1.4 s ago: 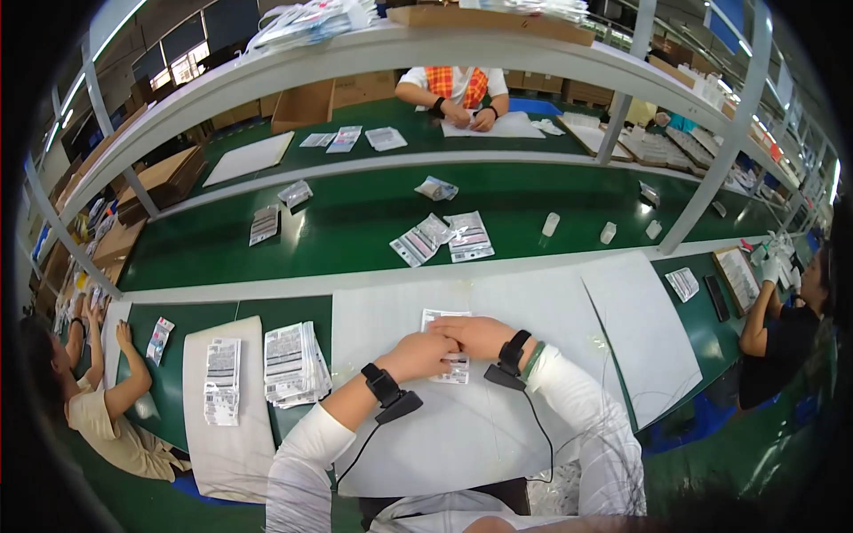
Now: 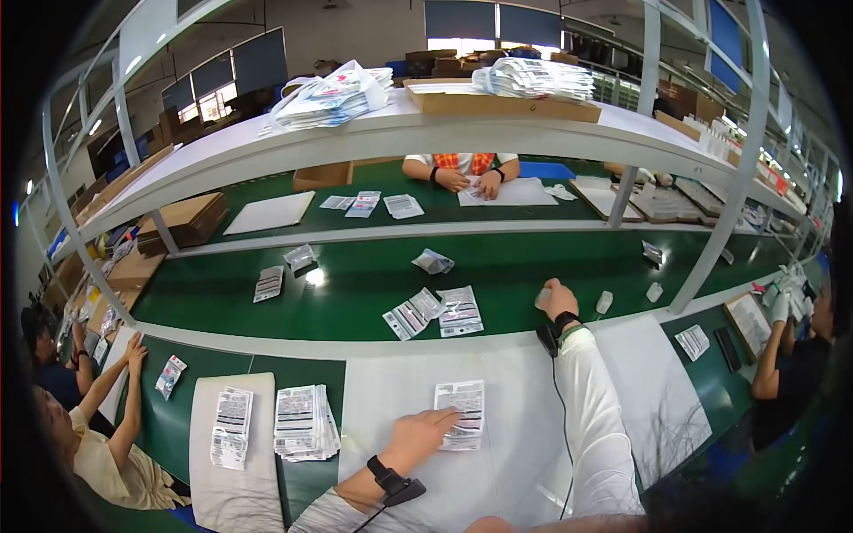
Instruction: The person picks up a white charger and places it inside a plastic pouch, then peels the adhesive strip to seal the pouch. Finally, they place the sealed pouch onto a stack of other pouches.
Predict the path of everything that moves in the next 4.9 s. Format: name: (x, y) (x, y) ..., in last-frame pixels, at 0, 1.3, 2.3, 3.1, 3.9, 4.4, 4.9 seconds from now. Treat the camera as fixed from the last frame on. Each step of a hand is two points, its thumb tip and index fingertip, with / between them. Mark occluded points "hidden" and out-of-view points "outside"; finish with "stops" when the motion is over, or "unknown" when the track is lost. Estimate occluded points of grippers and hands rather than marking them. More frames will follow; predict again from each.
left hand: (442, 431)/(458, 419) (466, 420)/(476, 408) (454, 441)/(462, 419) (439, 457)/(456, 434) (445, 466)/(457, 440) (445, 466)/(458, 435) (442, 457)/(451, 421)
right hand: (541, 303)/(551, 285) (486, 425)/(490, 408) (493, 441)/(490, 420) (498, 437)/(486, 427) (459, 457)/(464, 449) (640, 504)/(641, 491) (517, 434)/(493, 417)

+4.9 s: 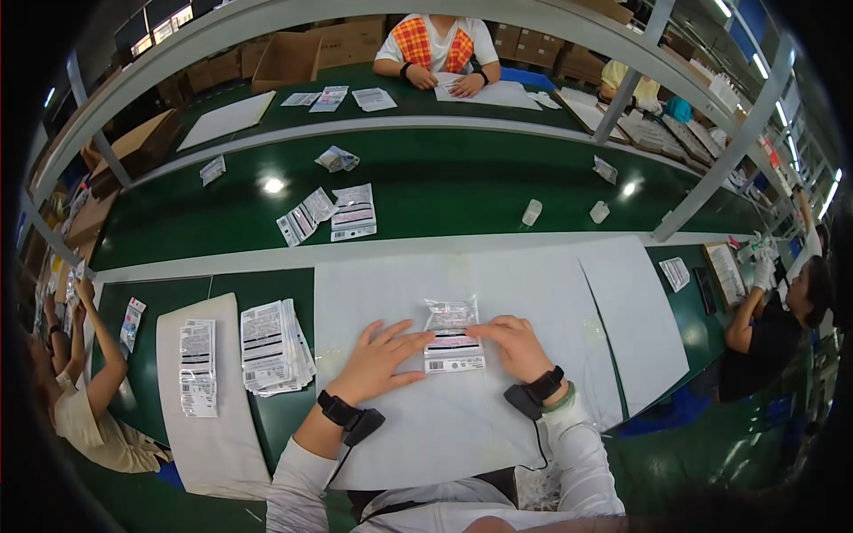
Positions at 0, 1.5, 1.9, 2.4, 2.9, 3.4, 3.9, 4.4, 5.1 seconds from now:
printed plastic pouch: (453, 336) (413, 217) (426, 206) stops
printed plastic pouch: hidden (271, 341) (302, 306) (445, 338) (441, 340) (449, 337) (459, 336) (457, 321) (455, 317)
white charger: (532, 212) (532, 212) (532, 212) (532, 212) (532, 212) (532, 212) (481, 215) (471, 357) hidden
left hand: (423, 377)/(431, 336) (279, 348)/(274, 330) (318, 327)/(316, 307) (446, 357)/(446, 339) (431, 394)/(441, 386) (436, 351)/(449, 335) (441, 346)/(465, 327) (457, 346)/(468, 328) (459, 332)/(473, 317)
right hand: (501, 350)/(476, 330) (450, 268)/(470, 215) (461, 315)/(479, 273) (453, 326)/(437, 310) (457, 374)/(431, 317) (460, 375)/(437, 305) (480, 221)/(470, 205) (484, 366)/(473, 338) (478, 328)/(481, 311)

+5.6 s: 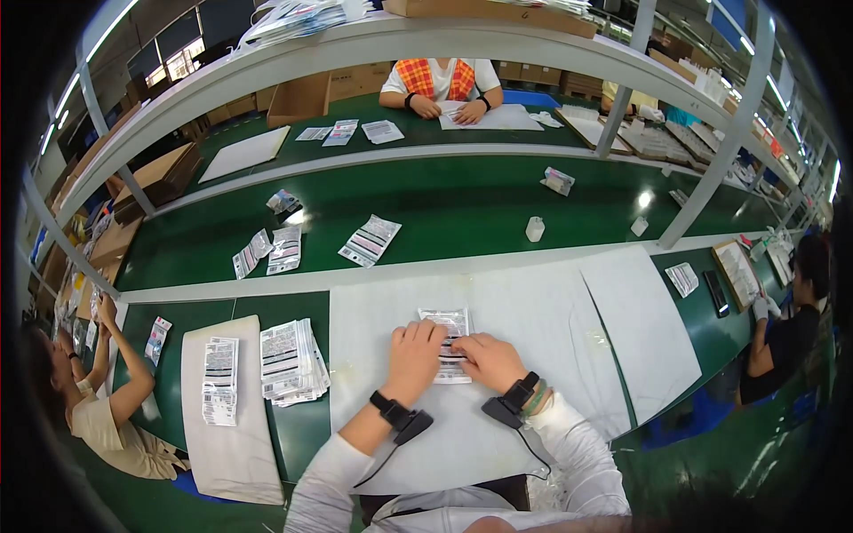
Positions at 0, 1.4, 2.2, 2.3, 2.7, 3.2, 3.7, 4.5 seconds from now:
printed plastic pouch: (446, 345) (442, 341) (437, 340) (437, 341) (434, 345) (423, 342) (435, 343) (440, 336)
white adhesive backing strip: hidden hidden hidden hidden (437, 383) (543, 434) (592, 401) hidden
left hand: (435, 350)/(440, 337) (422, 392)/(433, 370) (419, 389)/(427, 369) (419, 390)/(427, 370) (422, 390)/(431, 370) (425, 387)/(432, 356) (424, 389)/(428, 355) (422, 371)/(427, 357)
right hand: (463, 364)/(460, 347) (433, 388)/(437, 380) (430, 379)/(436, 372) (429, 381)/(435, 374) (452, 388)/(458, 383) (582, 389)/(564, 366) (499, 369)/(466, 347) (472, 371)/(461, 353)

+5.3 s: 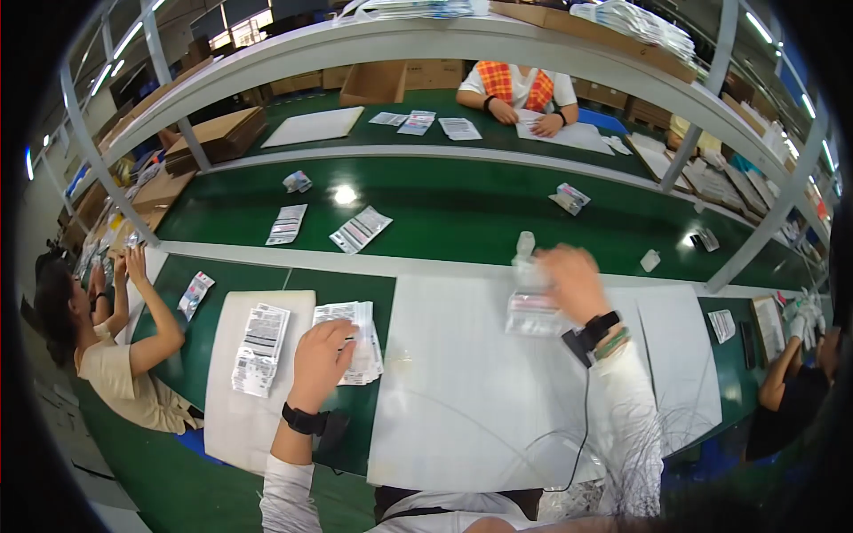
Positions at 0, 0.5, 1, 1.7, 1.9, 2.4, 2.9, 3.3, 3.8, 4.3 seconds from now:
printed plastic pouch: (536, 296) (560, 245) stops
printed plastic pouch: (341, 336) (386, 309) (491, 360) (488, 364) (495, 364) (500, 361) (504, 357) (500, 350) stops
white charger: (525, 244) (525, 244) (525, 244) (525, 244) (525, 244) (525, 244) (511, 287) (524, 359) hidden hidden
left hand: (356, 347)/(360, 335) (398, 336)/(401, 312) (488, 384)/(488, 362) (467, 415)/(478, 407) (469, 395)/(485, 381) (493, 370)/(504, 357) (493, 370)/(507, 355) (501, 370)/(508, 360) (505, 358)/(513, 344) (493, 339)/(498, 330)
right hand: (553, 289)/(547, 257) (534, 340)/(539, 314) (501, 365)/(492, 344) (497, 397)/(482, 343) (501, 408)/(486, 342) (490, 268)/(491, 240) (508, 313)/(507, 292) (517, 398)/(512, 380) (521, 359)/(523, 344) (512, 363)/(512, 350)

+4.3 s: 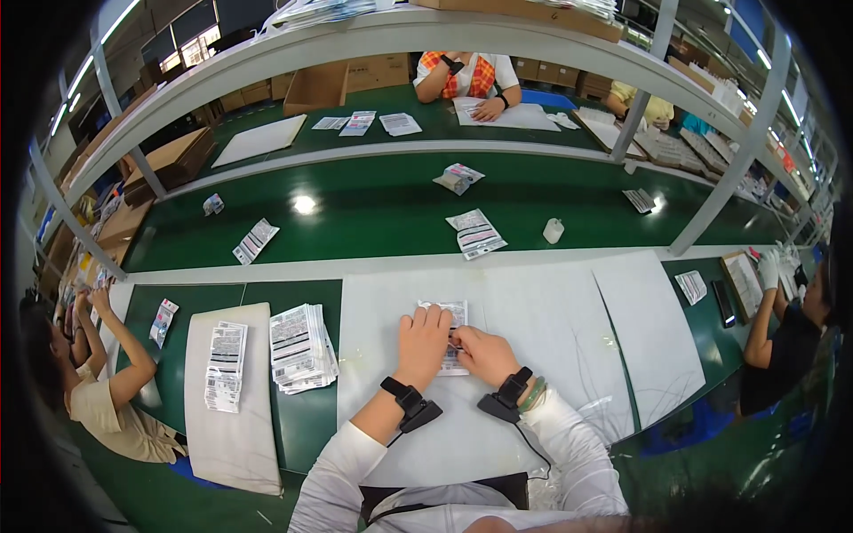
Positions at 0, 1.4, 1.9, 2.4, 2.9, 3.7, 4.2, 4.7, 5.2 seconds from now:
printed plastic pouch: (448, 337) (448, 341) (447, 344) (447, 344) (446, 346) (448, 344) (436, 237) (412, 215) (412, 215)
printed plastic pouch: hidden hidden hidden hidden hidden hidden (296, 337) (407, 320) (454, 342)
white adhesive backing strip: hidden (430, 380) (481, 389) hidden hidden hidden hidden hidden hidden
left hand: (438, 332)/(441, 323) (421, 391)/(432, 368) (420, 391)/(432, 368) (421, 392)/(428, 355) (420, 388)/(425, 357) (412, 365)/(414, 350) (316, 352)/(314, 336) (414, 354)/(416, 333) (451, 365)/(454, 341)
right hand: (461, 354)/(459, 341) (438, 383)/(443, 373) (497, 406)/(500, 403) (527, 377)/(501, 357) (492, 365)/(471, 344) (494, 351)/(488, 331) (462, 267)/(459, 228) (489, 335)/(489, 309) (464, 337)/(444, 320)

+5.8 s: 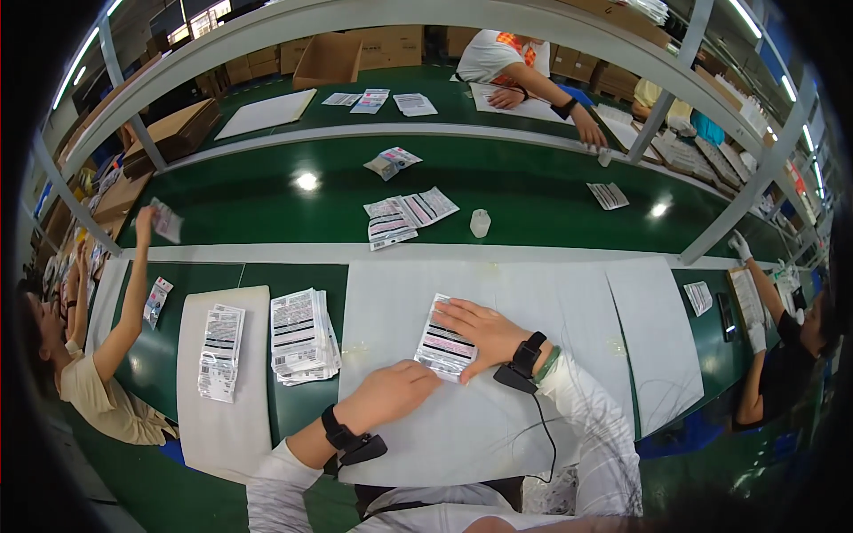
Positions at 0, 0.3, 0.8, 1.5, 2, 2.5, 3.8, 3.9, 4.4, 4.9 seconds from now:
printed plastic pouch: (448, 338) (452, 338) (460, 336) (481, 326) (479, 322) (490, 323) (497, 341) (495, 340) (503, 332) (505, 330)
white charger: (480, 223) (480, 223) (464, 223) (533, 349) hidden hidden hidden hidden hidden hidden
left hand: (426, 388)/(439, 378) (438, 345)/(450, 334) (447, 346)/(463, 328) (473, 346)/(484, 335) (483, 338)/(492, 328) (487, 321)/(490, 312) (472, 367)/(496, 333) (471, 365)/(495, 333) (495, 333)/(504, 317) (486, 351)/(497, 331)
right hand: (464, 379)/(436, 314) (460, 368)/(439, 299) (467, 233)/(466, 211) (506, 372)/(493, 355) (498, 341)/(496, 324) (499, 343)/(500, 327) (519, 366)/(515, 351) (518, 365)/(514, 349) (510, 355)/(505, 340) (528, 345)/(522, 327)

